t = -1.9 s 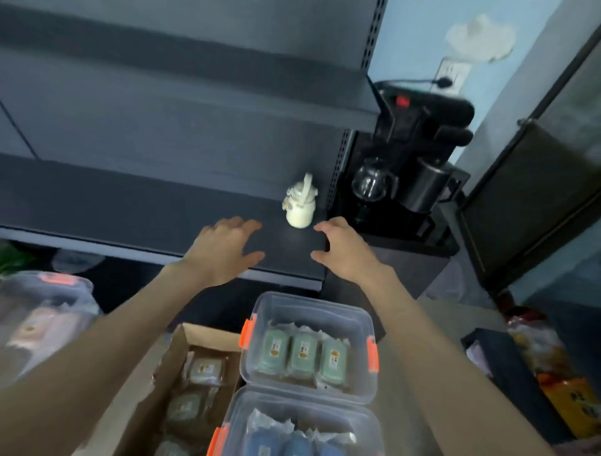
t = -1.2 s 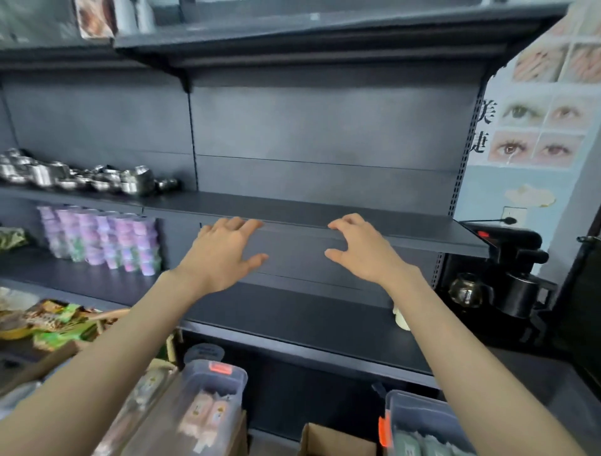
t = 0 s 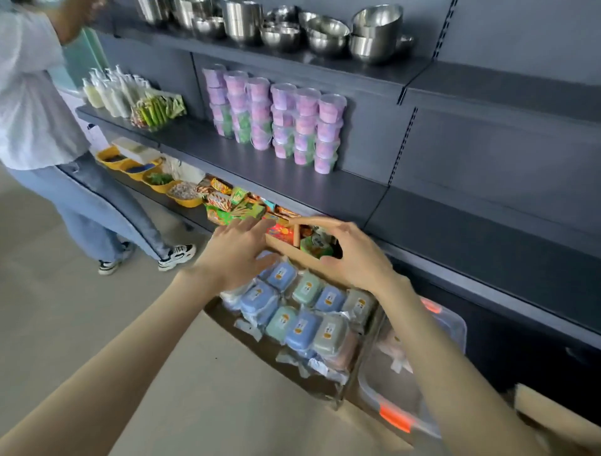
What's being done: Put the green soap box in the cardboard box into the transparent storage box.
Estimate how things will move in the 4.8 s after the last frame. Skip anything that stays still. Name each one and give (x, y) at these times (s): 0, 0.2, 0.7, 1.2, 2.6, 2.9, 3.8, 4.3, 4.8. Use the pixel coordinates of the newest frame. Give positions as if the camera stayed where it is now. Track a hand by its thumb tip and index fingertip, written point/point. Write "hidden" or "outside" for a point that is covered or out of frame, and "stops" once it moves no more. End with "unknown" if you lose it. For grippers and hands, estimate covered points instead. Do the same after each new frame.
green soap box in plastic wrap: (282, 322) (282, 322) (282, 322) (282, 322) (280, 298) (274, 276) (394, 287) outside outside
green soap box in plastic wrap: (308, 288) (308, 288) (308, 288) (308, 288) (309, 273) (318, 254) (461, 333) outside outside
left hand: (280, 248)/(274, 215) (264, 248)/(263, 223) (271, 252)/(269, 244) (283, 290)/(281, 289) (282, 296)/(280, 283) (279, 273)/(276, 262) (407, 252)/(408, 253) outside outside
right hand: (320, 254)/(323, 232) (302, 259)/(311, 245) (296, 260)/(306, 254) (301, 282)/(315, 286) (309, 281)/(312, 284) (316, 262)/(320, 266) (480, 344)/(480, 338) outside outside

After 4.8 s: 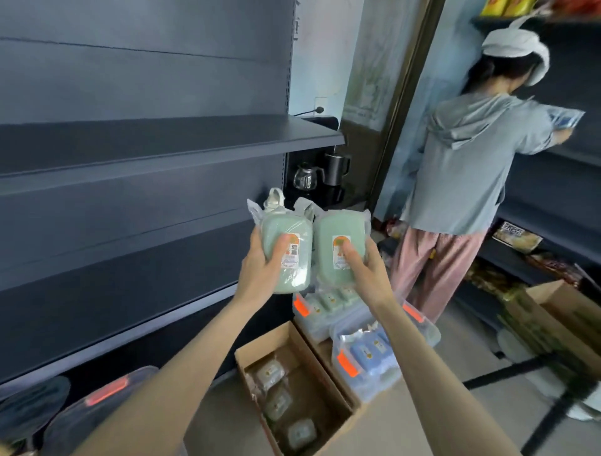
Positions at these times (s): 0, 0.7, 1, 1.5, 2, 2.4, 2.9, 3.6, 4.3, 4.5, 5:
green soap box in plastic wrap: (286, 251) (345, 254) (341, 261) (338, 284) (332, 292) stops
green soap box in plastic wrap: (341, 248) (376, 243) (366, 251) (352, 276) (344, 284) stops
left hand: (286, 232)/(272, 217) (344, 246)/(330, 249) (342, 253)/(330, 258) (338, 278)/(328, 285) (331, 286)/(321, 292) (336, 284)/(324, 287) (346, 233)/(333, 224) (370, 120)/(356, 84) (87, 152)/outside outside unknown
right hand: (345, 241)/(344, 235) (378, 238)/(383, 236) (367, 247)/(373, 244) (353, 269)/(355, 270) (344, 279)/(346, 277) (349, 278)/(347, 271) (356, 230)/(346, 222) (383, 120)/(371, 92) (187, 117)/(149, 41) outside unknown

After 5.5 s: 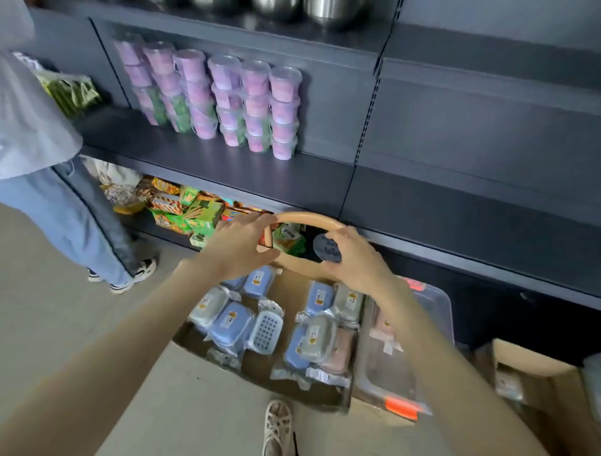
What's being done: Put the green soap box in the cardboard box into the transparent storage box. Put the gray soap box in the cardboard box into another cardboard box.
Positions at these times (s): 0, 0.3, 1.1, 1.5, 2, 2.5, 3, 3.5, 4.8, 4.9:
gray soap box in plastic wrap: (317, 337) (317, 337) (317, 337) (318, 335) (304, 316) (302, 303) (333, 241) (450, 191) outside outside
gray soap box in plastic wrap: (348, 303) (348, 303) (348, 303) (348, 303) (344, 300) (344, 296) (382, 247) (554, 227) outside outside
left hand: (278, 247)/(275, 213) (273, 267)/(271, 248) (313, 320)/(306, 318) (326, 330)/(310, 330) (314, 311)/(307, 304) (310, 295)/(304, 291) (338, 230)/(331, 229) (461, 170)/(448, 166) outside outside
right hand: (320, 257)/(326, 231) (308, 277)/(315, 261) (329, 317)/(340, 320) (343, 312)/(350, 319) (338, 298)/(352, 316) (336, 299)/(352, 307) (371, 255)/(385, 254) (549, 234)/(571, 241) outside outside

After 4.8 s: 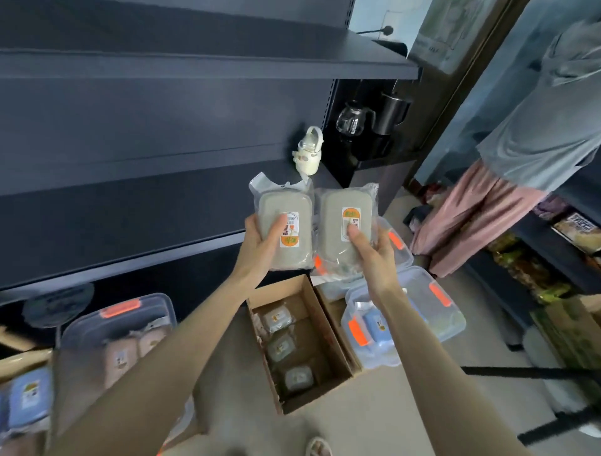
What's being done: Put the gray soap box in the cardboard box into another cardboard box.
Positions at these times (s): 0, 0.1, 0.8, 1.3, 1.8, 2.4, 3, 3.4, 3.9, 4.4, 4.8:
gray soap box in plastic wrap: (285, 228) (293, 232) (276, 297) (280, 317) (279, 315) stops
gray soap box in plastic wrap: (347, 228) (345, 226) (310, 288) (304, 327) (302, 338) (297, 338) (285, 347) (287, 339) stops
left hand: (283, 213)/(267, 210) (293, 218)/(274, 215) (276, 290)/(261, 290) (279, 310)/(266, 308) (280, 311)/(269, 307) (279, 309)/(274, 307) (274, 340)/(269, 341) (282, 334)/(275, 332) (275, 262)/(266, 248) (293, 253)/(265, 215) (258, 349)/(172, 253)
right hand: (349, 227)/(354, 220) (349, 224)/(351, 219) (308, 284)/(311, 287) (302, 321)/(305, 321) (302, 330)/(304, 331) (297, 332)/(297, 324) (290, 336)/(291, 332) (297, 323)/(295, 317) (297, 254)/(291, 242) (338, 214)/(324, 183) (352, 254)/(324, 186)

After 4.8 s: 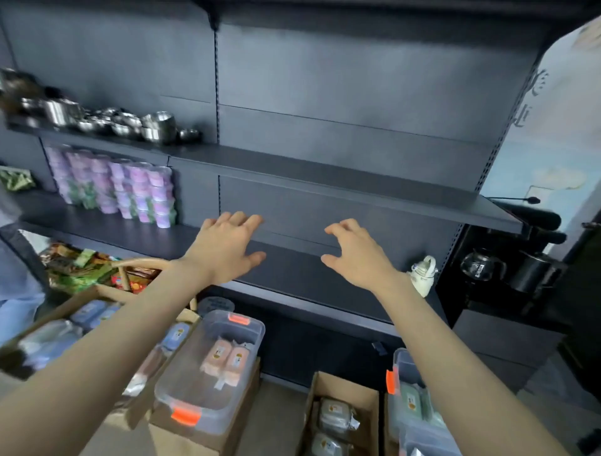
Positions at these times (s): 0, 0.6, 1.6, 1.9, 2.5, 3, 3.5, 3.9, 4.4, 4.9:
blue soap box with white slotted base: (90, 356) (90, 356) (90, 356) (90, 356) (90, 356) (85, 359) (90, 363) (89, 347) (90, 281) (108, 232)
blue soap box in plastic wrap: (113, 371) (113, 371) (113, 371) (113, 371) (113, 371) (102, 371) (103, 365) (104, 346) (109, 288) (125, 237)
left hand: (267, 249)/(263, 212) (44, 235)/(53, 197) (73, 257)/(84, 249) (82, 292)/(92, 288) (88, 347)/(84, 341) (92, 347)/(83, 350) (99, 348)/(91, 358) (102, 327)/(93, 344) (93, 261)/(96, 276) (110, 219)/(112, 222)
right hand: (322, 252)/(325, 225) (122, 240)/(137, 212) (103, 266)/(119, 260) (102, 297)/(121, 293) (107, 350)/(128, 354) (105, 362)/(121, 371) (109, 355)/(114, 365) (113, 340)/(113, 345) (124, 281)/(125, 285) (128, 227)/(144, 236)

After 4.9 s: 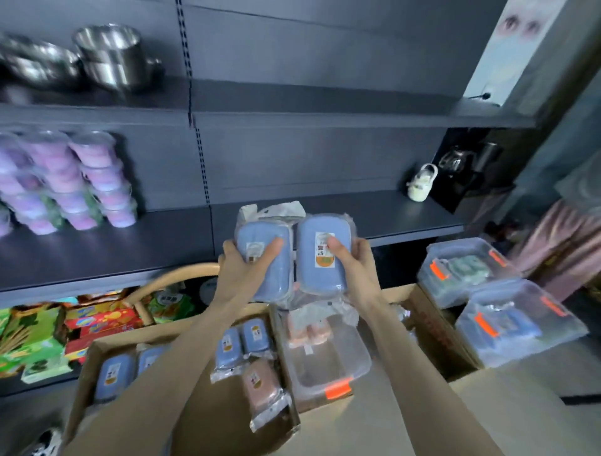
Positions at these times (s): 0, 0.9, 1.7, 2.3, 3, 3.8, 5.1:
blue soap box with white slotted base: (264, 260) (483, 179) (570, 219) (526, 269) (514, 311) (517, 311) hidden
blue soap box in plastic wrap: (324, 254) (536, 181) outside (547, 268) (525, 307) (531, 302) hidden
left hand: (279, 239)/(248, 244) (494, 157)/(468, 169) (576, 208)/(562, 211) (528, 258)/(513, 263) (512, 305)/(498, 307) (518, 309)/(504, 310) outside
right hand: (327, 239)/(337, 241) (549, 165)/(543, 168) outside (545, 261)/(544, 263) (523, 301)/(528, 304) (533, 300)/(522, 294) outside

